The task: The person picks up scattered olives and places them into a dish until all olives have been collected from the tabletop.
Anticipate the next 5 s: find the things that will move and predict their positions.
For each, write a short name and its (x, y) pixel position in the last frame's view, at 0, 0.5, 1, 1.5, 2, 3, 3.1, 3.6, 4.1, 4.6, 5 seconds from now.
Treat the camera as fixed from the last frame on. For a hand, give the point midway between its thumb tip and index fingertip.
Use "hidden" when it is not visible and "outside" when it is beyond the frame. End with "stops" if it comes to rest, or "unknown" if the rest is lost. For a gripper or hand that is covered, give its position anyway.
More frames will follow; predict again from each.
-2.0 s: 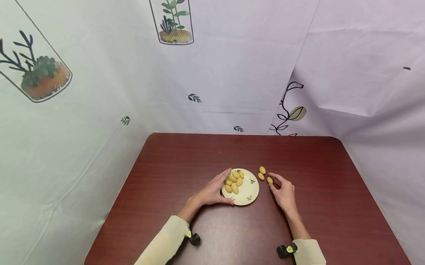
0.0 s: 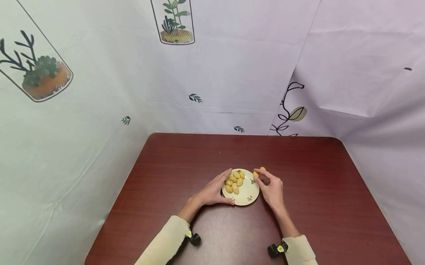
yellow olive: (256, 174) (249, 179) (247, 179) (245, 180) stops
right hand: (253, 176) (247, 179) (244, 181) (243, 181) (243, 181) (255, 176) (258, 175) (269, 171) (265, 170) (263, 170) (262, 171)

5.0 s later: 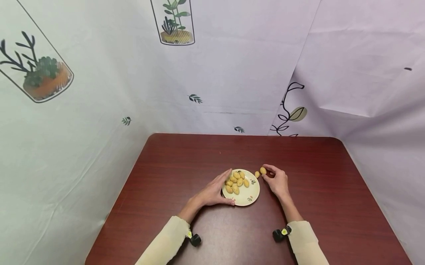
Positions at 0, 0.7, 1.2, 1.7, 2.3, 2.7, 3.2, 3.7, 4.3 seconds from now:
yellow olive: (263, 171) (263, 171) (264, 169) (260, 169) (255, 174) (250, 181) (246, 186) (244, 189) (242, 190)
right hand: (262, 171) (262, 171) (262, 169) (259, 170) (253, 175) (247, 184) (243, 188) (241, 191) (239, 192)

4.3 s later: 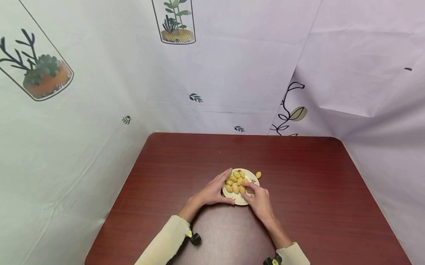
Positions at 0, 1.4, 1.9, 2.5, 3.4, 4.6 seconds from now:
right hand: (239, 192) (257, 177) (264, 175) (260, 175) stops

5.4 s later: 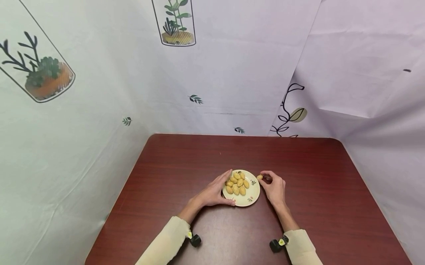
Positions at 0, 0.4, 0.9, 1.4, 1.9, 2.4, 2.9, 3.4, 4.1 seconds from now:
yellow olive: (260, 177) (260, 178) (262, 177) (262, 176) (254, 184) (252, 193) (252, 193) (251, 192) (248, 191)
right hand: (258, 178) (259, 178) (262, 177) (262, 177) (257, 182) (254, 186) (250, 193) stops

